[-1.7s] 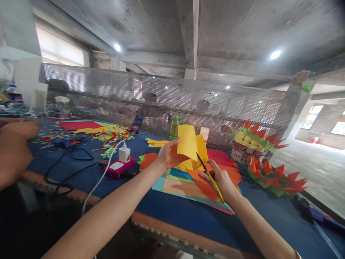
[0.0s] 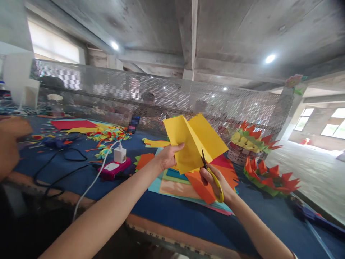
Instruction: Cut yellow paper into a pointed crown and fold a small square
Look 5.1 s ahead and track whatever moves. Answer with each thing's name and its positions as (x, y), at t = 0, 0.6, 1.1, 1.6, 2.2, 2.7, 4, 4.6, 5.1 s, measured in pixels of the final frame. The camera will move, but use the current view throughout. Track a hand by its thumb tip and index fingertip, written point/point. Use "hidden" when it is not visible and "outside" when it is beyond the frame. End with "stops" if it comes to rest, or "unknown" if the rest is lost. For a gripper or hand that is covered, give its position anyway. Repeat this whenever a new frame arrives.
folded yellow paper sheet: (195, 142) (194, 143) (194, 143) (194, 143) (194, 143) (198, 146) (202, 148) (189, 153) (191, 155)
left hand: (185, 145)/(189, 141) (188, 147)/(191, 142) (188, 147)/(191, 142) (188, 148)/(191, 142) (189, 148)/(191, 143) (192, 152)/(193, 147) (193, 152)/(195, 148) (189, 147)/(188, 142) (192, 150)/(191, 144)
right hand: (201, 170)/(203, 177) (202, 169)/(207, 183) (204, 168)/(208, 183) (203, 169)/(200, 176) (202, 170)/(204, 180) (203, 170)/(208, 186) (203, 169)/(208, 184) (196, 175)/(205, 183) (200, 173)/(200, 182)

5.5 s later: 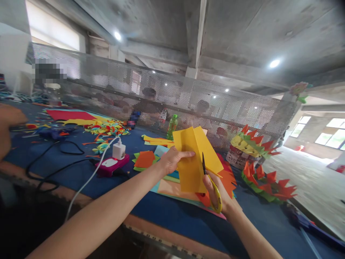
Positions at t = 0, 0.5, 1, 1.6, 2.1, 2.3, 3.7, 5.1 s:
folded yellow paper sheet: (196, 158) (198, 158) (195, 160) (191, 160) (193, 164) (194, 165) (194, 164) (192, 170)
left hand: (196, 154)/(195, 147) (197, 154)/(196, 147) (196, 155)/(195, 147) (196, 153)/(195, 148) (199, 157)/(198, 151) (199, 160)/(198, 154) (188, 140)/(187, 129) (186, 151)/(186, 148)
right hand: (202, 175)/(198, 179) (203, 174)/(201, 182) (203, 174)/(203, 185) (201, 174)/(205, 185) (202, 175)/(203, 183) (204, 175)/(201, 181) (199, 177)/(204, 185) (201, 181)/(203, 197)

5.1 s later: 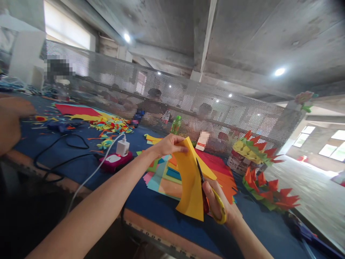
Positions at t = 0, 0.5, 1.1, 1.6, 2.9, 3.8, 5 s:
folded yellow paper sheet: (194, 171) (194, 171) (194, 173) (195, 176) stops
left hand: (189, 152)/(189, 150) (188, 151)/(189, 149) (190, 155)/(189, 153) (192, 159)/(192, 157) (194, 163)/(193, 162) (194, 163)/(193, 161) (195, 165)/(193, 165)

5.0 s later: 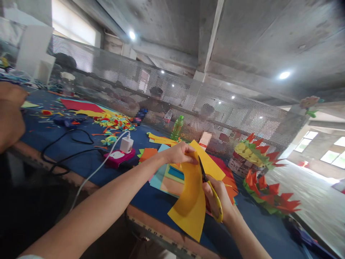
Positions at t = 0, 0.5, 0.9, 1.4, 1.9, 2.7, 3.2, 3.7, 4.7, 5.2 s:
scissors with yellow and red handles: (209, 189) (209, 189) (209, 188) (208, 188) (209, 188) (222, 184) (227, 175) (230, 169) (244, 169) (220, 177)
folded yellow paper sheet: (198, 178) (198, 179) (198, 179) (198, 179) (197, 180) (195, 173) (199, 168) (210, 157) (223, 153) (208, 170)
left hand: (198, 165)/(196, 164) (198, 168)/(198, 168) (199, 168)/(197, 168) (199, 169)/(199, 168) (199, 169)/(198, 169) (195, 161)/(195, 161) (193, 157)/(195, 157) (188, 144)/(189, 146) (194, 149)/(193, 145) (207, 168)/(212, 165)
right hand: (201, 183)/(204, 192) (201, 183)/(203, 192) (201, 182)/(206, 192) (202, 183)/(204, 191) (201, 182)/(205, 191) (214, 174)/(212, 180) (214, 175)/(218, 167) (225, 168)/(227, 165) (231, 164)/(231, 162) (208, 172)/(205, 174)

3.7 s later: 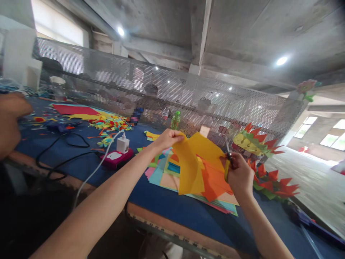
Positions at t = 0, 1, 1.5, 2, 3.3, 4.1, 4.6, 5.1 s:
scissors with yellow and red handles: (228, 160) (241, 159) (218, 169) (219, 168) (206, 175) (208, 174) stops
folded yellow paper sheet: (208, 150) (219, 145) (205, 163) (198, 147) (179, 130) (183, 131) (187, 133) (186, 133)
left hand: (185, 139)/(186, 141) (191, 144)/(190, 140) (203, 161)/(209, 157) (196, 145)/(197, 144) (179, 136)/(181, 131) (183, 138)/(187, 133) (188, 143)/(190, 139) (189, 143)/(189, 139)
right hand: (223, 159)/(225, 156) (228, 155)/(228, 153) (205, 165)/(203, 166) (215, 158)/(212, 164) (210, 167)/(197, 173) (212, 164)/(197, 175) (211, 167)/(197, 172) (210, 166)/(200, 176)

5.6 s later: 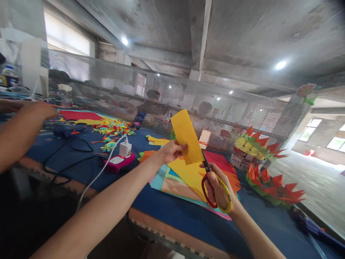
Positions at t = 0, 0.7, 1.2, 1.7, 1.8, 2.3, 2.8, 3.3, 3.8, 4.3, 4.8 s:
folded yellow paper sheet: (187, 137) (190, 140) (191, 142) (189, 141) (190, 142) (192, 145) (188, 146) (190, 145) stops
left hand: (189, 147)/(189, 143) (191, 151)/(192, 147) (193, 152)/(193, 148) (193, 152)/(192, 148) (193, 153)/(193, 149) (196, 158)/(196, 153) (192, 159)/(193, 152) (189, 144)/(193, 145) stops
right hand: (209, 171)/(201, 169) (211, 175)/(202, 166) (211, 170)/(202, 165) (209, 175)/(204, 163) (210, 175)/(204, 163) (211, 171)/(202, 164) (207, 174)/(200, 166) (208, 174)/(201, 165) (208, 176)/(202, 164) stops

